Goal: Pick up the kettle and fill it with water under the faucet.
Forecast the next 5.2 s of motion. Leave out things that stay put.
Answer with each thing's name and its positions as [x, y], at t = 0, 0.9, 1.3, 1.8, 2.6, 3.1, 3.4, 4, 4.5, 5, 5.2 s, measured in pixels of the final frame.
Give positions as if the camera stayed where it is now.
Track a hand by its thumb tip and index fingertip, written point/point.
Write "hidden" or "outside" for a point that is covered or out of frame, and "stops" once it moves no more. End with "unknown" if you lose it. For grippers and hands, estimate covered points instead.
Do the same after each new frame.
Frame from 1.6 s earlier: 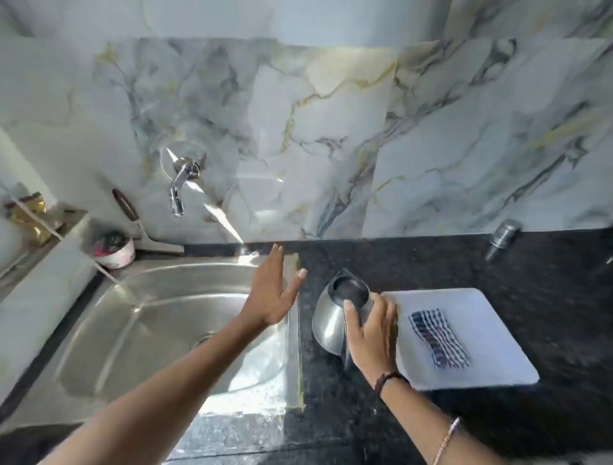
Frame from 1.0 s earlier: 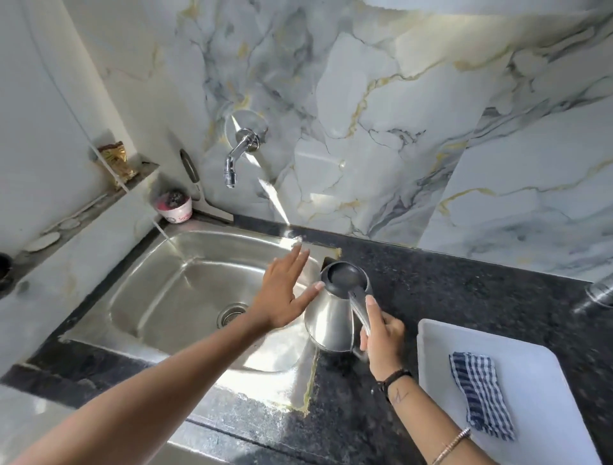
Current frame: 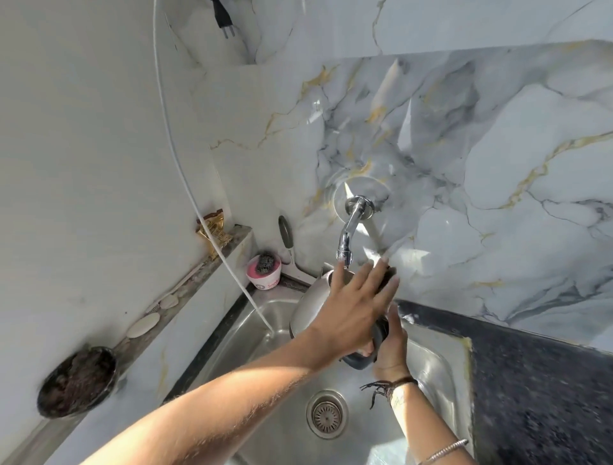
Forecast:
steel electric kettle with black handle and lid: [324, 312] [337, 305] [339, 304] [341, 306] [339, 310] [337, 309] stops
left hand: [368, 312]/[388, 276] [355, 258]/[342, 253] [352, 262]/[345, 259] [320, 235]/[309, 194] [314, 244]/[301, 204] [310, 243]/[296, 204] [307, 247]/[294, 208] [309, 249]/[297, 209] [326, 241]/[316, 209] [348, 259]/[346, 250] [349, 258]/[347, 249]
right hand: [386, 302]/[366, 305] [389, 287]/[365, 309] [391, 287]/[370, 305] [390, 282]/[372, 304] [396, 287]/[375, 314] [395, 286]/[375, 320] [394, 287]/[375, 320] [393, 287]/[373, 324] [394, 287]/[374, 320] [395, 286]/[371, 320] [394, 286]/[367, 324]

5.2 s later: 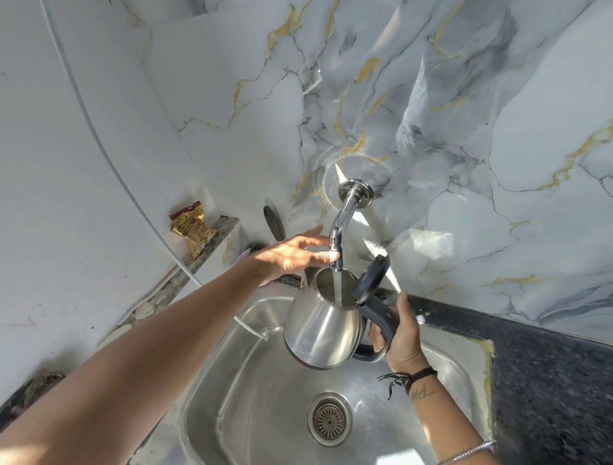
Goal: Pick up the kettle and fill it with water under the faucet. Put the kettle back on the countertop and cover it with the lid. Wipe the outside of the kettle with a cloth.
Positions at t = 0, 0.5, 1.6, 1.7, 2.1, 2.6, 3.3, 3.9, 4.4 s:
steel electric kettle with black handle and lid: [328, 321] [326, 320] [485, 426] outside outside outside outside outside outside
left hand: [341, 260]/[339, 247] [355, 255]/[329, 249] outside/[522, 326] outside/[580, 355] outside outside outside outside outside
right hand: [398, 292]/[368, 333] [397, 290]/[370, 327] outside/[538, 398] outside/[586, 419] outside outside outside outside outside

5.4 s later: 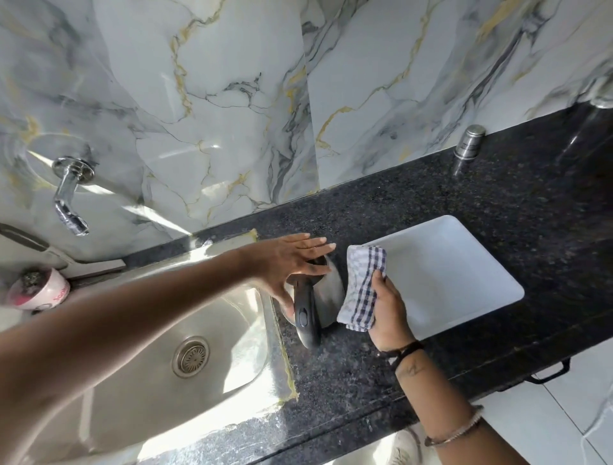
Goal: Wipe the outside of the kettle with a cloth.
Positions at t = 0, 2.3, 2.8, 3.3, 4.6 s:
steel electric kettle with black handle and lid: [314, 292] hidden [275, 277] [287, 272] [323, 288]
blue and white checkered cloth: [362, 288] [299, 303] [299, 299] [303, 292] [432, 273]
right hand: [373, 272]/[362, 263] [290, 347]/[271, 312] [294, 343]/[278, 306] [310, 322]/[284, 300] [398, 285]/[416, 258]

